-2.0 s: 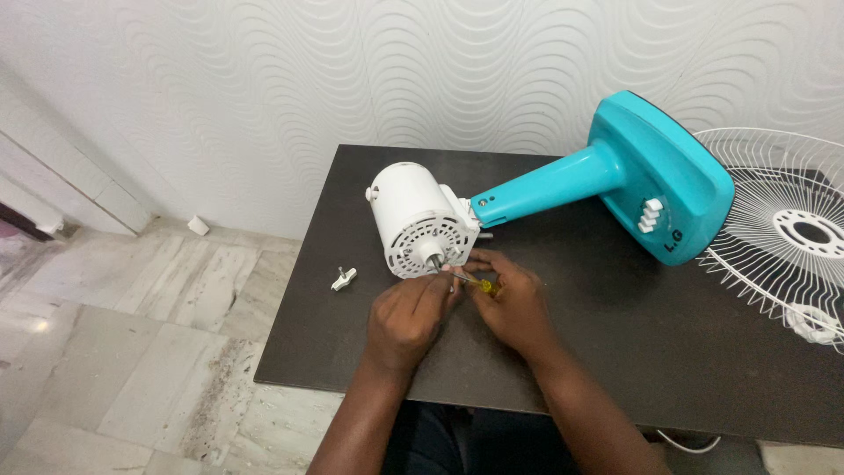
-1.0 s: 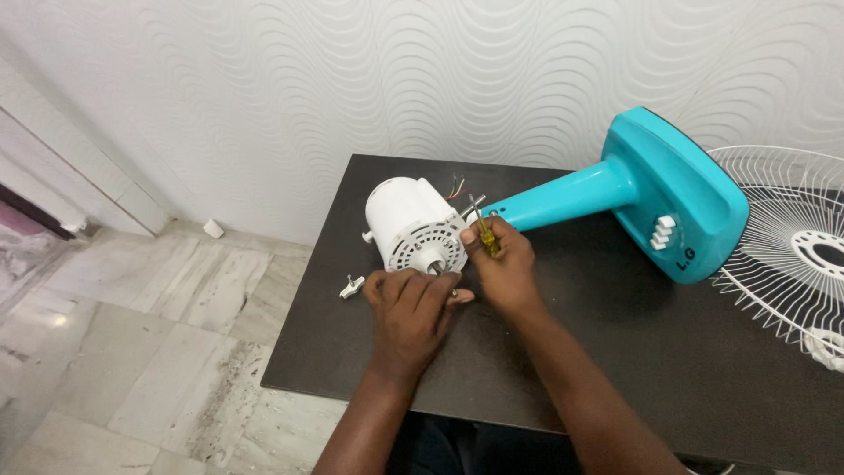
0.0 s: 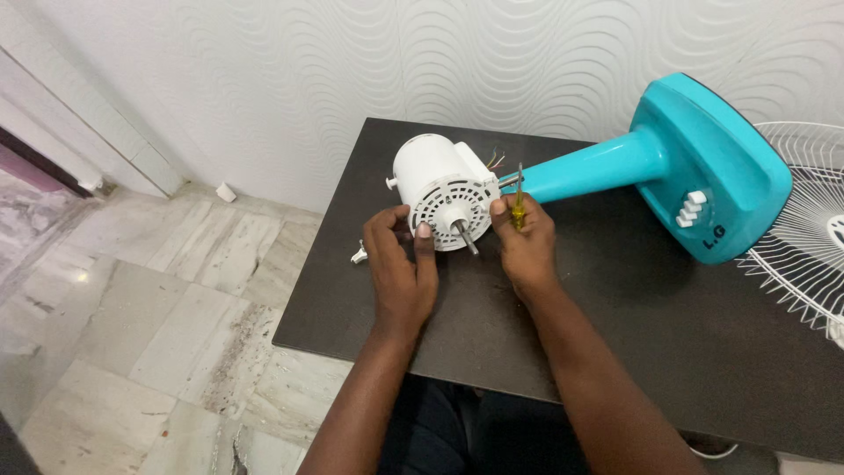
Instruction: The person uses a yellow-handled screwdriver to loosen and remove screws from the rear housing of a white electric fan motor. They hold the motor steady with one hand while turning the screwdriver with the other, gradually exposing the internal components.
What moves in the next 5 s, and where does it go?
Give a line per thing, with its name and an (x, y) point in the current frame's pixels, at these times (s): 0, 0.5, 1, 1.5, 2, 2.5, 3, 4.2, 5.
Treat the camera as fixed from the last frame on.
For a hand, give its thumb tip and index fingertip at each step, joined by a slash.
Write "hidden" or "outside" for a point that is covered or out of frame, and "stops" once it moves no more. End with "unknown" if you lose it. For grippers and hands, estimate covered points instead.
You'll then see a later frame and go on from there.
white fan motor: (442, 191) (446, 193) (440, 197) (434, 193) (421, 187) stops
yellow-handled screwdriver: (518, 202) (523, 203) (520, 208) (502, 216) (487, 224) stops
left hand: (426, 228)/(406, 209) (434, 221)/(414, 218) (387, 201)/(446, 205) (392, 197)/(444, 198) (388, 195)/(434, 196) (397, 195)/(430, 195) (411, 197)/(413, 200) (403, 196)/(419, 193) (393, 195)/(430, 197)
right hand: (493, 201)/(492, 211) (500, 201)/(497, 212) (495, 203)/(492, 214) (490, 221)/(502, 207) (488, 232)/(492, 222) (485, 229)/(492, 222) (485, 229)/(490, 215) (480, 222)/(498, 203) (480, 223)/(492, 203)

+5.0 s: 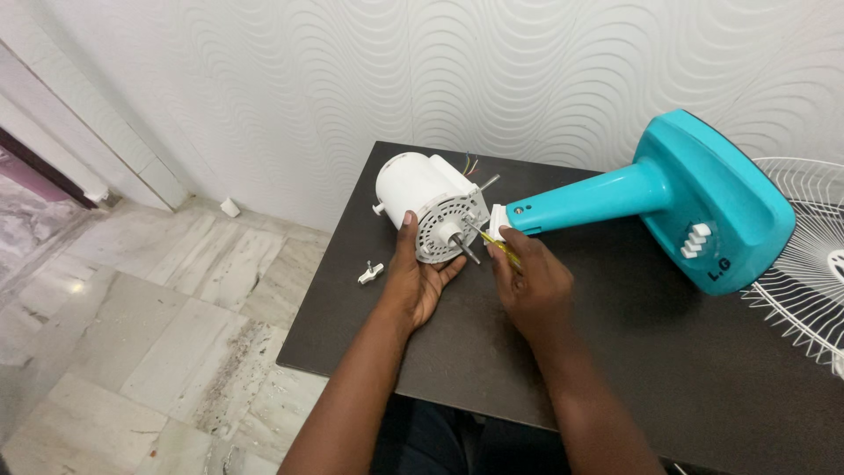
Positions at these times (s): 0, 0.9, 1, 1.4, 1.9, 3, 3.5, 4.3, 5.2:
left hand: (406, 215)/(440, 218) (409, 216)/(436, 218) (407, 215)/(437, 218) (381, 216)/(435, 212) (389, 216)/(435, 213) (405, 215)/(427, 217) stops

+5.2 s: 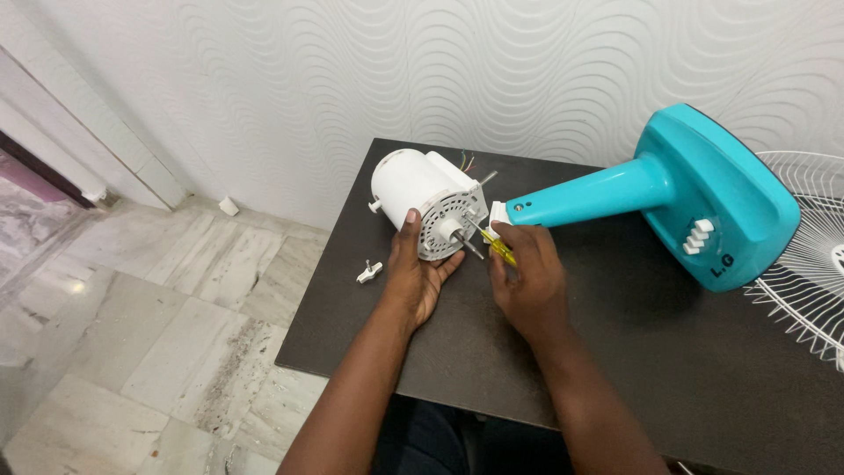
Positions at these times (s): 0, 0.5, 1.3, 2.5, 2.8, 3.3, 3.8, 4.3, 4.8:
white fan motor: (426, 202) (425, 202) (426, 202) (425, 202) (422, 200) (421, 201) (420, 201) (433, 205) (444, 205)
yellow-handled screwdriver: (493, 241) (494, 232) (499, 242) (493, 241) (495, 244) (493, 242) (495, 240) (500, 259) (492, 254)
left hand: (410, 213)/(422, 218) (406, 213)/(424, 215) (409, 214)/(431, 215) (413, 215)/(419, 219) (409, 216)/(421, 217) (407, 215)/(420, 217) (409, 215)/(417, 219) (416, 217)/(428, 220) (434, 228)/(431, 225)
right hand: (493, 252)/(498, 224) (509, 249)/(503, 225) (495, 249)/(497, 227) (503, 239)/(501, 219) (492, 249)/(503, 218) (491, 248)/(504, 216) (492, 247)/(503, 219) (481, 254)/(489, 236) (480, 253)/(490, 235)

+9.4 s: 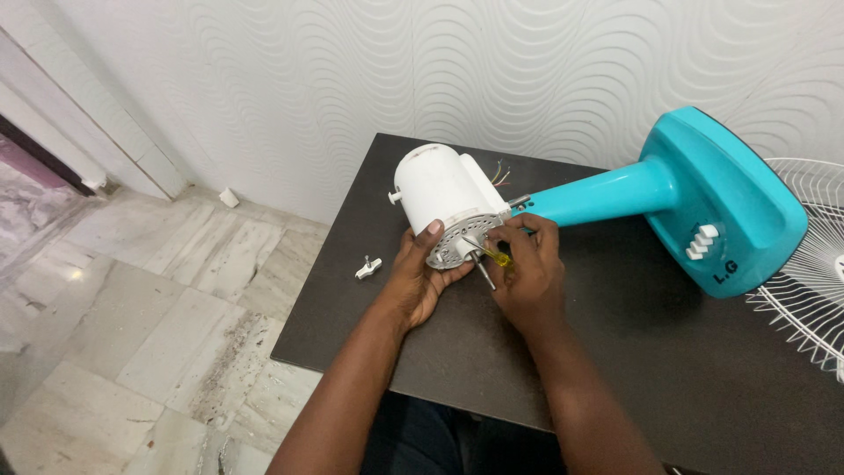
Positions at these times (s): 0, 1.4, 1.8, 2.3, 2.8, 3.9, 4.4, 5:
white fan motor: (448, 205) (449, 205) (449, 204) (449, 205) (442, 206) (426, 197) (432, 195) (433, 194)
yellow-handled screwdriver: (491, 253) (494, 251) (490, 252) (487, 255) (506, 258) (512, 240) (508, 239) (500, 249)
left hand: (434, 224)/(436, 222) (436, 224)/(434, 224) (433, 224)/(434, 223) (434, 223)/(436, 223) (415, 212)/(446, 215) (439, 223)/(398, 222) (440, 224)/(411, 234) (441, 236)/(404, 230)

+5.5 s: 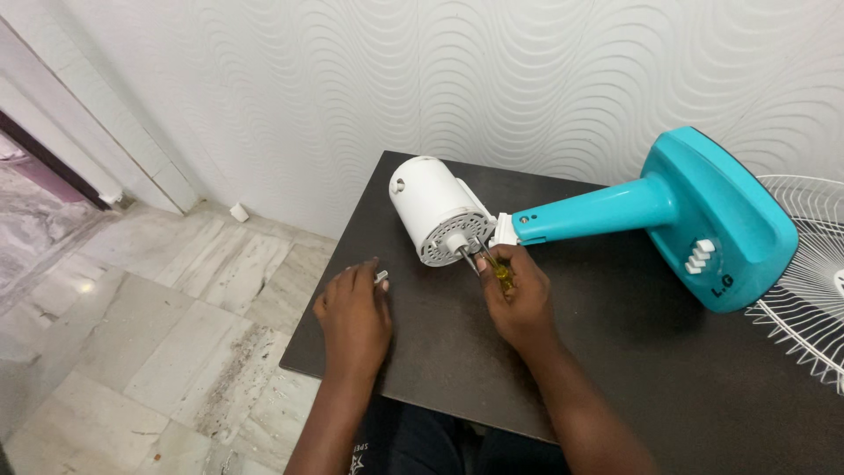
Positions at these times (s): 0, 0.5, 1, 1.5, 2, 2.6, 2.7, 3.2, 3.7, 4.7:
yellow-handled screwdriver: (497, 267) (497, 267) (483, 275) (464, 289) (473, 290) stops
left hand: (384, 285)/(374, 261) (386, 292)/(373, 274) (456, 291)/(456, 273) (449, 288)/(451, 288) (388, 305)/(385, 294) (369, 317)/(366, 309) (366, 317)/(363, 308) (372, 319)/(352, 293) (371, 315)/(360, 315) (384, 313)/(374, 305)
right hand: (478, 263)/(487, 258) (478, 263)/(485, 257) (469, 273)/(474, 266) (458, 297)/(459, 279) (465, 295)/(467, 278) stops

